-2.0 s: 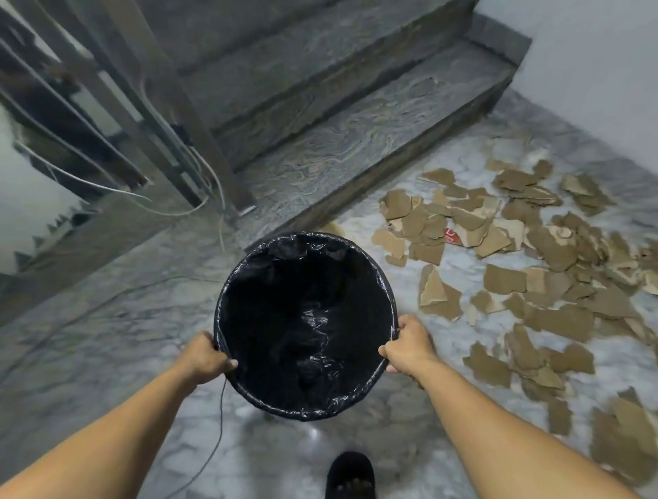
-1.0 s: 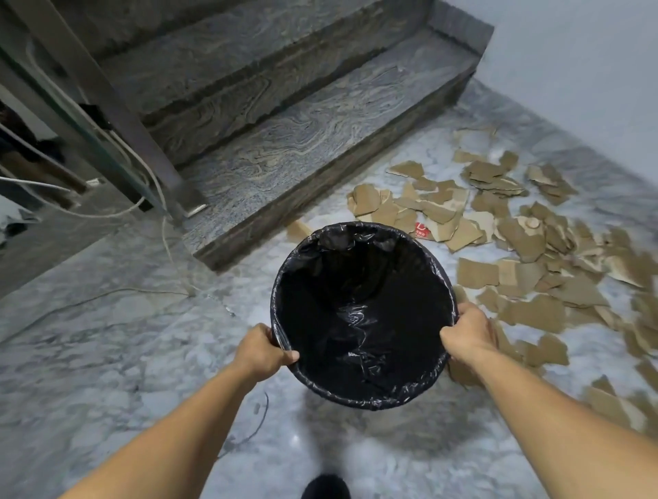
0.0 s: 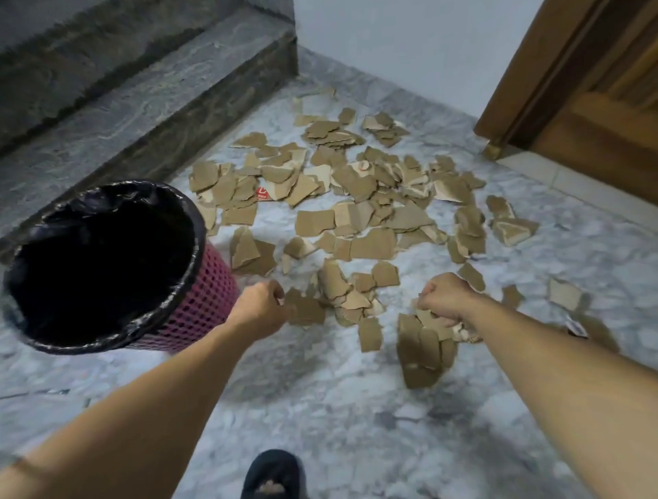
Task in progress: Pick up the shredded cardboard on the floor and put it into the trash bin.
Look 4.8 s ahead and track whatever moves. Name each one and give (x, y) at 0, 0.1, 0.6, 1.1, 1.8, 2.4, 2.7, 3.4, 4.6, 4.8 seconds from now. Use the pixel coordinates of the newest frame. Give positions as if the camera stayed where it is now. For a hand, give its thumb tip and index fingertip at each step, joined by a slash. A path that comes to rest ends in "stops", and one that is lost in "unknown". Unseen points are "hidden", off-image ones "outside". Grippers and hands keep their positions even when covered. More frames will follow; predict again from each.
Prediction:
bunch of brown cardboard scraps: (306, 303) (306, 303) (318, 309) (317, 304) (344, 281) (350, 286) (336, 275) (128, 188) hidden hidden
bunch of pale cardboard scraps: (354, 294) (354, 294) (354, 294) (353, 299) (380, 288) (386, 289) (389, 273) (211, 204) hidden hidden
left hand: (293, 305)/(282, 299) (307, 314)/(301, 303) (316, 320)/(309, 291) (316, 326)/(306, 302) (342, 275)/(334, 271) (346, 288)/(344, 281) (331, 269)/(328, 261) (117, 185)/(84, 162) (363, 298)/(354, 285) (384, 325)/(374, 305)
right hand: (421, 305)/(428, 304) (431, 314)/(438, 313) (393, 306)/(404, 291) (347, 310)/(375, 287) (377, 286)/(393, 280) (379, 295)/(389, 273) (384, 284)/(398, 255) (209, 221)/(226, 191) (410, 294)/(417, 290) (432, 320)/(443, 308)

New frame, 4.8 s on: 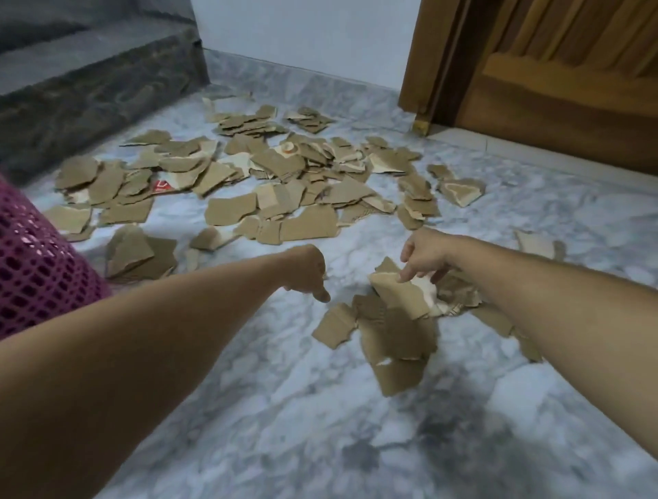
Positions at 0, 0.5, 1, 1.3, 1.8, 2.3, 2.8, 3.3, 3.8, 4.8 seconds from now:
stack of brown cardboard scraps: (391, 340) (389, 329) (377, 312) (318, 284) (215, 301) (220, 311) (212, 273) outside hidden hidden
bunch of tan cardboard scraps: (413, 293) (407, 291) (411, 282) (394, 250) (300, 265) (290, 266) (283, 247) (11, 48) hidden hidden
left hand: (332, 300)/(316, 280) (395, 343)/(353, 301) (380, 323)/(361, 300) (322, 292)/(311, 281) (233, 296)/(214, 296) (231, 311)/(218, 308) (225, 287)/(215, 269) outside outside (247, 319)/(207, 301)
right hand: (398, 281)/(408, 268) (401, 299)/(443, 261) (406, 291)/(416, 281) (381, 253)/(398, 247) (298, 269)/(313, 261) (288, 272)/(301, 263) (280, 253)/(293, 233) (26, 74)/(64, 62) outside (342, 309)/(351, 291)

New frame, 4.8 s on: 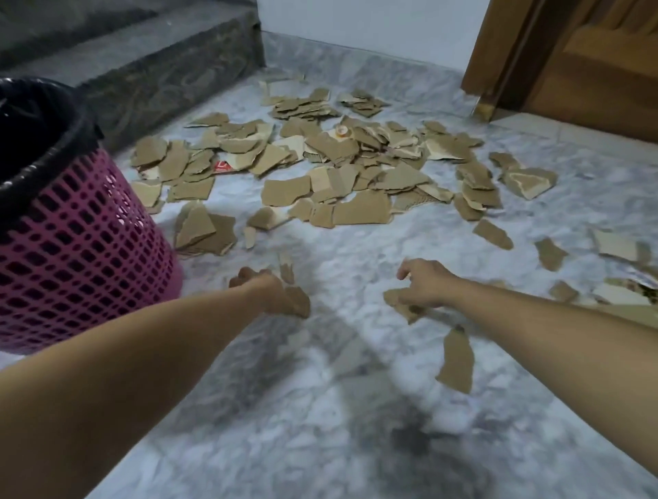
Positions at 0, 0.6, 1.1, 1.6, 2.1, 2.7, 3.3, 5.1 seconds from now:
pink trash bin with black liner: (72, 221) (72, 221) (72, 221) (72, 221) (72, 221) (72, 221) (72, 221) (191, 255)
few small cardboard scraps: (293, 298) (307, 294) (316, 291) (318, 288) (267, 252) (272, 247) (302, 257) hidden
small bunch of ribbed cardboard scraps: (405, 303) (425, 314) (462, 362) (455, 291) (486, 289) (438, 266) (365, 234) hidden
left hand: (302, 297)/(263, 277) (309, 285)/(288, 294) (319, 293)/(310, 287) (313, 296)/(308, 282) (291, 261)/(286, 254) (290, 255)/(276, 249) (307, 268)/(297, 263) outside
right hand: (396, 295)/(404, 278) (416, 320)/(420, 299) (473, 373)/(467, 336) (452, 297)/(479, 281) (475, 307)/(503, 271) (427, 277)/(447, 272) (351, 241)/(361, 233) (271, 97)/(273, 114)

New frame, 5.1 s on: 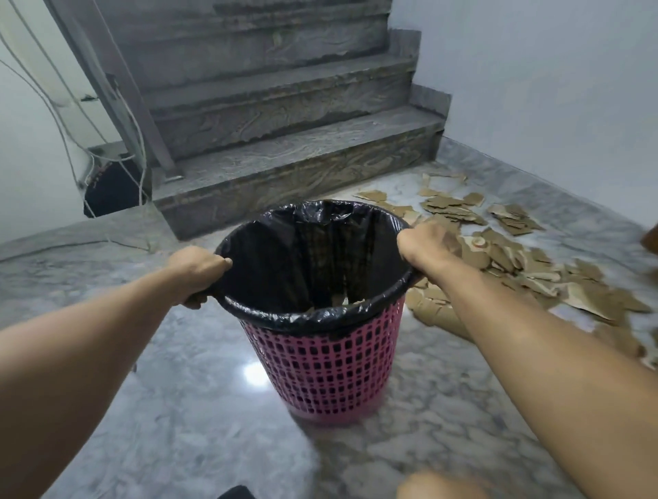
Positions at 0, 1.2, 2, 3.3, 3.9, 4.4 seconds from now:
pink trash bin with black liner: (319, 303) (369, 297) (450, 350) stops
left hand: (227, 263)/(215, 283) (429, 268)/(380, 259) outside outside outside outside
right hand: (412, 243)/(409, 252) outside outside outside outside outside

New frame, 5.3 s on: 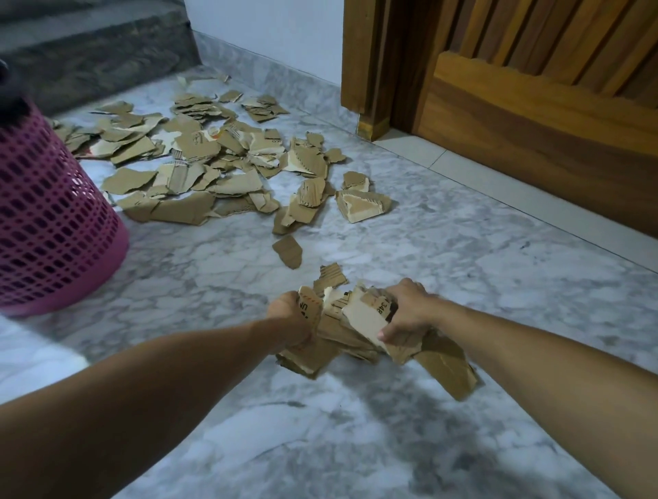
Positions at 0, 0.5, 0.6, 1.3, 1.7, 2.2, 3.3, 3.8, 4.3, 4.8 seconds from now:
cardboard scraps with black print: (314, 334) (197, 210) (126, 145) hidden hidden hidden hidden hidden hidden hidden
bunch of white and brown cardboard scraps: (375, 319) (283, 192) (224, 136) hidden hidden hidden hidden hidden hidden hidden
bunch of crumpled cardboard scraps: hidden (338, 354) (338, 354) (338, 354) (338, 354) hidden (331, 280) (297, 249) (309, 195) (320, 196)
bunch of corrugated cardboard scraps: (448, 367) (448, 367) (448, 367) (448, 367) (448, 367) (440, 364) (355, 314) (351, 250) (358, 209) (356, 212)
left hand: (308, 333)/(303, 302) (194, 206)/(193, 183) (128, 149)/(125, 121) outside (185, 135)/(186, 128) (353, 381)/(364, 326) (320, 274)/(326, 270) (304, 244)/(292, 240) (298, 200)/(291, 191) (319, 212)/(305, 203)
right hand: (374, 337)/(379, 308) (279, 205)/(284, 184) (219, 149)/(224, 133) outside (239, 169)/(248, 172) (446, 371)/(432, 319) (371, 304)/(357, 296) (356, 256)/(359, 245) (352, 204)/(361, 188) (349, 214)/(357, 193)

